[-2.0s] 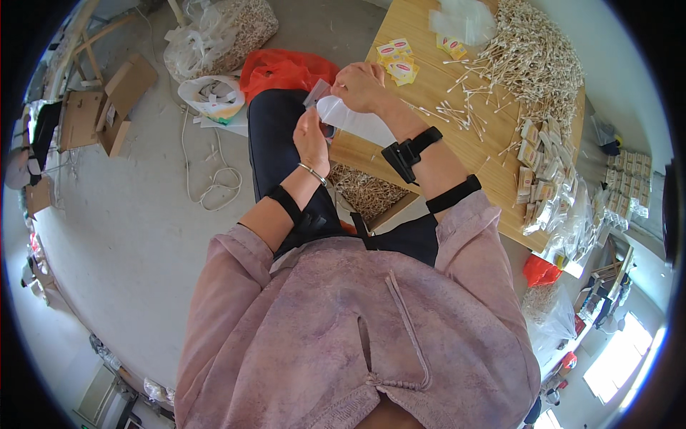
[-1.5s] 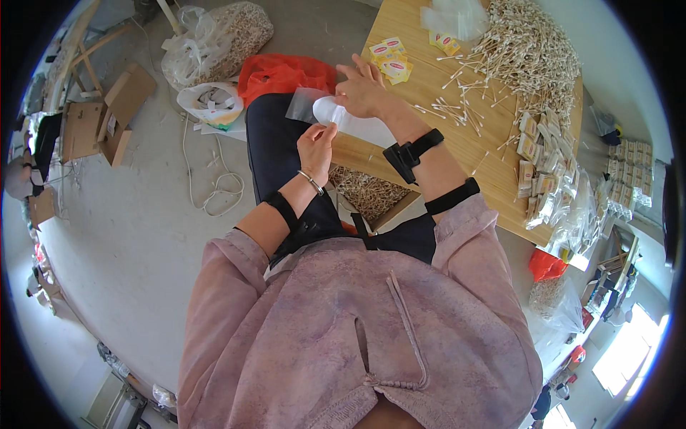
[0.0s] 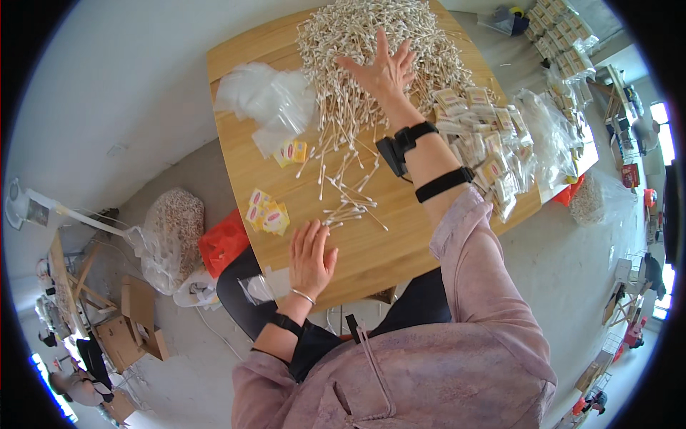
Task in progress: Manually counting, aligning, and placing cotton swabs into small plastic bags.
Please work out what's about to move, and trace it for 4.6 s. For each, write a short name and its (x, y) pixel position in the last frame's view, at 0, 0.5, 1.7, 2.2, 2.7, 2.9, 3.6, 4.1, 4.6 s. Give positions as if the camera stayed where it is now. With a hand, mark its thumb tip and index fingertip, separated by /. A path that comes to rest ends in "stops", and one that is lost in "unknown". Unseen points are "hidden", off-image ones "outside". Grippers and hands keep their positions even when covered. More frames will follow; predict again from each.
large handful of loose cotton swabs: (375, 51) (387, 49) (352, 140) (342, 155) (340, 161) (332, 159) (341, 135) (338, 165) (346, 163)
right hand: (339, 65)/(379, 32) (371, 69)/(392, 59) (370, 157)/(375, 128) (359, 185)/(350, 172) (360, 220)/(358, 194) (324, 184)/(324, 177) (288, 150)/(286, 146) (343, 225)/(338, 205) (368, 194)/(362, 171)

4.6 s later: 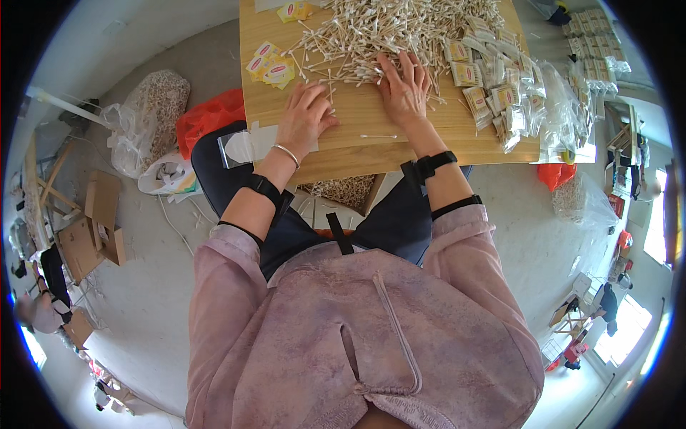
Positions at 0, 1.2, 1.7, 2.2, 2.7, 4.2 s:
large handful of loose cotton swabs: (370, 38) (373, 51) stops
small batch of cotton swabs: hidden (323, 130) (325, 124) (324, 125) (328, 129) (304, 128)
left hand: (333, 123)/(327, 105) (323, 136)/(295, 99) (326, 135)/(298, 97) (320, 140)/(305, 108) (325, 141)/(320, 121) (309, 144)/(283, 109)
right hand: (378, 82)/(380, 56) (332, 102)/(335, 90) (325, 92)/(315, 82) (360, 114)/(357, 105) (365, 108)/(361, 90) (317, 158)/(319, 118)

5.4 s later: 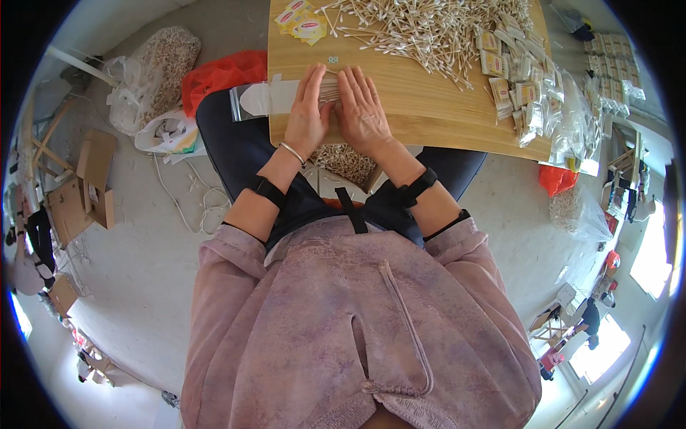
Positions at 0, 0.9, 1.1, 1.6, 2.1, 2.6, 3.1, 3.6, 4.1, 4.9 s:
single cotton swab: hidden hidden hidden hidden hidden (325, 86) (332, 78) (345, 86) (341, 142) hidden
left hand: (326, 104)/(324, 67) (306, 96)/(297, 67) (297, 93)/(291, 68) (295, 95)/(290, 71) (295, 95)/(289, 71) (309, 91)/(305, 72) (327, 78)/(328, 70) (335, 91)/(336, 85) (337, 139)/(328, 140) (338, 112)/(330, 80)
right hand: (339, 110)/(343, 72) (321, 118)/(340, 75) (326, 114)/(342, 76) (339, 103)/(339, 96) (340, 99)/(340, 92) (346, 91)/(346, 84) (337, 96)/(341, 87) (347, 108)/(343, 100) (348, 151)/(345, 147) (358, 85)/(358, 83)

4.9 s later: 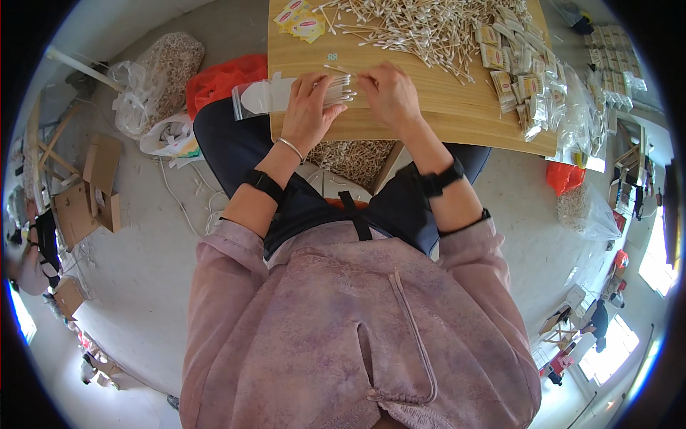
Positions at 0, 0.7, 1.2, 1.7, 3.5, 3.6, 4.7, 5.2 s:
single cotton swab: hidden hidden (332, 84) (356, 124) (349, 136) (349, 136) hidden hidden
left hand: (340, 110)/(331, 78) (342, 110)/(297, 66) (342, 111)/(304, 67) (341, 113)/(311, 68) (293, 88)/(296, 67) (285, 88)/(289, 68) (330, 102)/(326, 82) (331, 101)/(326, 82)
right hand: (359, 83)/(359, 81) (345, 79)/(341, 74) (346, 87)/(347, 82) (376, 129)/(377, 127) (359, 84)/(353, 71) (360, 90)/(356, 76) (363, 75)/(360, 63) (383, 54)/(385, 43)

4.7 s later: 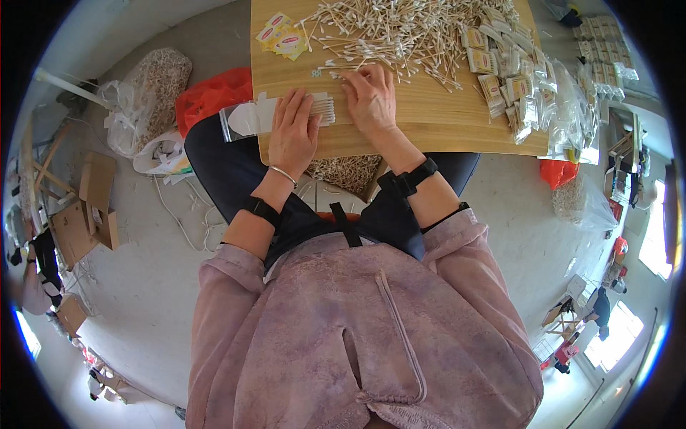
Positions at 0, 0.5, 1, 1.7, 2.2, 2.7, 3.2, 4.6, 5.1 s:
left hand: (317, 117)/(311, 97) (317, 116)/(311, 97) (318, 116)/(312, 98) (313, 115)/(299, 89) (307, 113)/(289, 88) (308, 113)/(290, 88) unknown
right hand: (348, 87)/(345, 75) (368, 64)/(369, 52) (347, 88)/(348, 80) (332, 89)/(330, 81) (360, 83)/(359, 75) (352, 84)/(354, 79) (339, 89)/(341, 83) (326, 93)/(325, 90) (323, 95)/(321, 90)

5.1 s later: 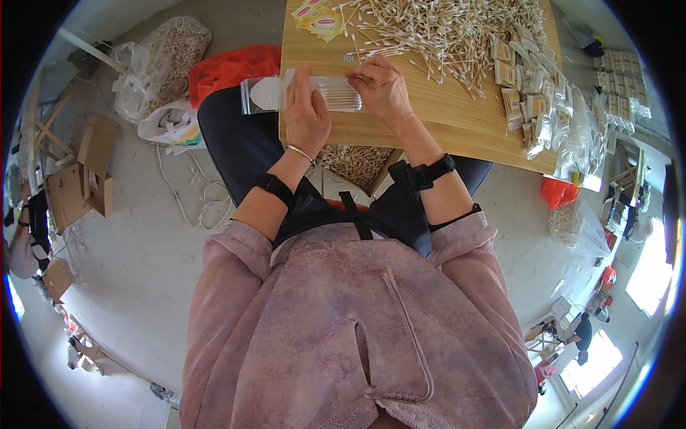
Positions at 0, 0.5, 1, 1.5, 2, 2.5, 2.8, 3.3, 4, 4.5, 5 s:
single cotton swab: (341, 77) (360, 134) hidden hidden hidden hidden hidden hidden hidden hidden hidden
left hand: (316, 92)/(308, 66) (333, 92)/(334, 78) (334, 92)/(333, 78) (322, 91)/(312, 66) (319, 94)/(313, 66) (333, 91)/(330, 62) (339, 92)/(337, 67) (332, 93)/(322, 68) (316, 87)/(312, 60) (318, 89)/(317, 64) (324, 84)/(323, 63)
right hand: (350, 82)/(348, 77) (378, 128)/(378, 125) (373, 76)/(373, 71) (356, 79)/(355, 74) (352, 84)/(355, 78) (380, 118)/(380, 114) (366, 90)/(372, 87) (361, 77)/(358, 72) (356, 91)/(352, 69) (344, 92)/(340, 71) (360, 82)/(354, 63)

